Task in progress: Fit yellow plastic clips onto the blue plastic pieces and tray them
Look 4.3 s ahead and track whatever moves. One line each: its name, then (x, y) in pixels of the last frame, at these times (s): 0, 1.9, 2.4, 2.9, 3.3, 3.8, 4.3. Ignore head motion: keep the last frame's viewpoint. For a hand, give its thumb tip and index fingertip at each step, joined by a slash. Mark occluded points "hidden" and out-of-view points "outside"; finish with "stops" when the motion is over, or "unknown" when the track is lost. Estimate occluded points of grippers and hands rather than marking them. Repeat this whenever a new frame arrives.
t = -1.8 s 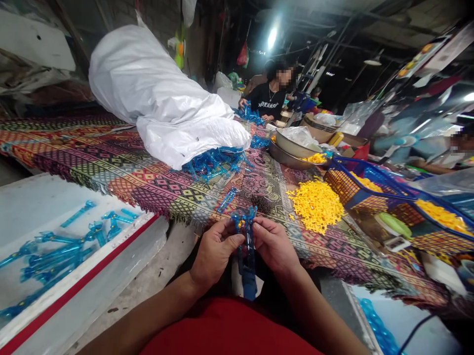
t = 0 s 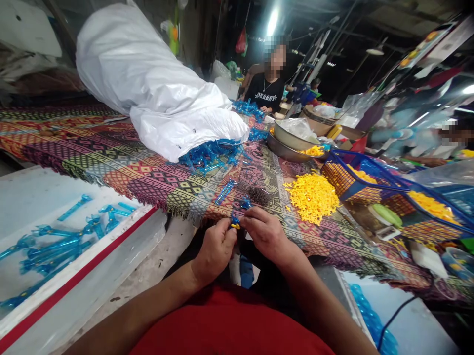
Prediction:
translucent blue plastic piece: (234, 223) (222, 219) (223, 223) (228, 239) (233, 244) (243, 234) (249, 234)
small yellow plastic clip: (236, 227) hidden (224, 220) (231, 220) (237, 227) (243, 231) (247, 239)
left hand: (237, 230)/(238, 239) (227, 227)/(231, 232) (227, 222)/(231, 230) (232, 227)/(235, 227) (239, 229)/(242, 239) (246, 234)/(246, 243) (250, 242)/(250, 250)
right hand: (245, 224)/(237, 224) (228, 227)/(224, 230) (240, 218)/(233, 215) (252, 211)/(253, 210) (286, 213)/(285, 217) (265, 233)/(262, 235) (257, 239)/(258, 245)

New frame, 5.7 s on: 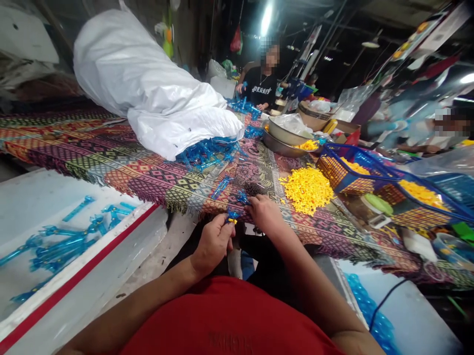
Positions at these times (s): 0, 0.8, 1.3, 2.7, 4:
translucent blue plastic piece: (232, 218) (228, 216) (232, 218) (239, 221) (240, 223)
small yellow plastic clip: (232, 221) (228, 220) (233, 222) (239, 224) (239, 228)
left hand: (233, 224)/(235, 230) (230, 223)/(233, 231) (234, 226)/(235, 235) (240, 227)/(241, 236) (240, 230)/(240, 240)
right hand: (247, 206)/(249, 203) (238, 219)/(230, 215) (242, 220)/(234, 219) (257, 224)/(252, 224) (246, 226)/(250, 230)

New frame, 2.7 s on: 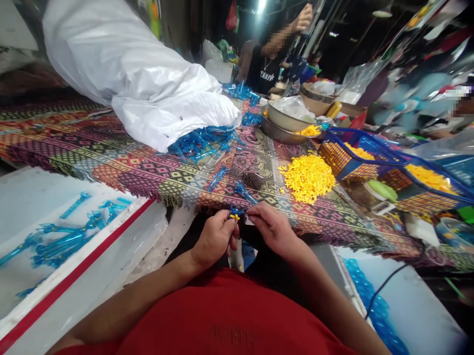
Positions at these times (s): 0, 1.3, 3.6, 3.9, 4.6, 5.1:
translucent blue plastic piece: (235, 214) (236, 216) hidden (214, 207) (219, 220) (232, 216)
translucent blue plastic piece: (247, 195) (247, 195) (247, 195) (247, 195) (244, 185) (241, 215)
small yellow plastic clip: (235, 217) (235, 221) hidden (214, 207) (221, 203) (234, 202)
right hand: (254, 216)/(249, 217) (242, 219)/(247, 222) (220, 214)/(217, 217) (226, 211)/(219, 208) (247, 191)/(246, 191) (247, 205)/(244, 199)

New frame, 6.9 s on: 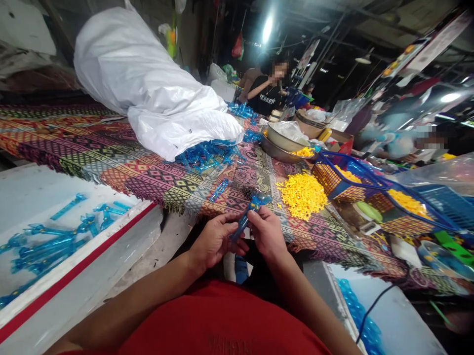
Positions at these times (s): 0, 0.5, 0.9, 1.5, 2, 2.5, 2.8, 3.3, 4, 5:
translucent blue plastic piece: (244, 221) (243, 217) (234, 215) (228, 206) (247, 225) (250, 223) (248, 225) (231, 218) (251, 230) (83, 215)
translucent blue plastic piece: (245, 221) (244, 217) (235, 216) (229, 206) (250, 225) (253, 224) (250, 225) (233, 220) (254, 231) (83, 215)
small yellow plastic clip: hidden hidden hidden (228, 198) hidden hidden hidden (242, 226) hidden hidden
left hand: (241, 225)/(244, 219) (238, 235)/(238, 242) (238, 219)/(239, 216) (243, 208)/(240, 208) (246, 236)/(245, 226) (245, 237)/(250, 232) (238, 236)/(235, 240) (231, 216)/(227, 212) (246, 236)/(245, 235) (92, 218)/(88, 220)
right hand: (247, 213)/(248, 216) (239, 216)/(239, 218) (231, 225)/(230, 223) (230, 230)/(231, 253) (238, 244)/(242, 205) (250, 217)/(250, 211) (257, 214)/(253, 214) (239, 236)/(243, 223) (247, 235)/(247, 228) (270, 210)/(268, 206)

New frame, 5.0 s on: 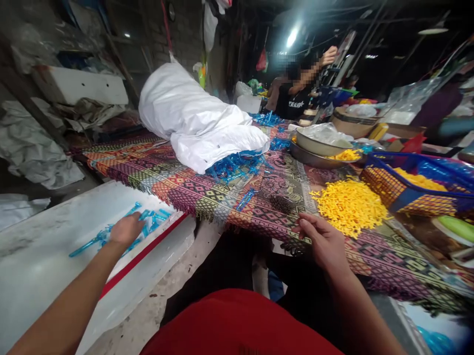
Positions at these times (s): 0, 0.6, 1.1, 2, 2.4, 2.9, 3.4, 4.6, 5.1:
translucent blue plastic piece: (245, 200) (245, 200) (259, 193) (256, 200) (257, 201) (257, 203) (262, 226) (248, 211) (250, 208)
small yellow plastic clip: hidden hidden hidden hidden hidden (318, 215) (271, 219) (252, 203) (253, 202)
left hand: (146, 220)/(143, 222) (240, 195)/(241, 196) (261, 201)/(261, 190) (264, 195)/(260, 195) (265, 196)/(261, 194) (265, 197)/(262, 196) (269, 227)/(270, 220) (255, 204)/(254, 207) (255, 203)/(255, 204)
right hand: (300, 221)/(298, 216) (293, 223)/(291, 221) (297, 224)/(292, 222) (315, 216)/(313, 217) (315, 214)/(316, 216) (319, 220)/(316, 220) (277, 220)/(275, 221) (285, 211)/(284, 214) (286, 212)/(285, 216)

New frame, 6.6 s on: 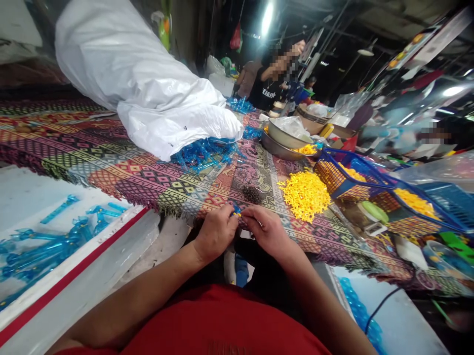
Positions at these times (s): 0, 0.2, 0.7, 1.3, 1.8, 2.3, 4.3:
left hand: (235, 215)/(236, 221) (235, 218)/(236, 225) (239, 222)/(239, 227) (239, 225)/(243, 226) (239, 226)/(245, 223) (236, 221)/(241, 219) unknown

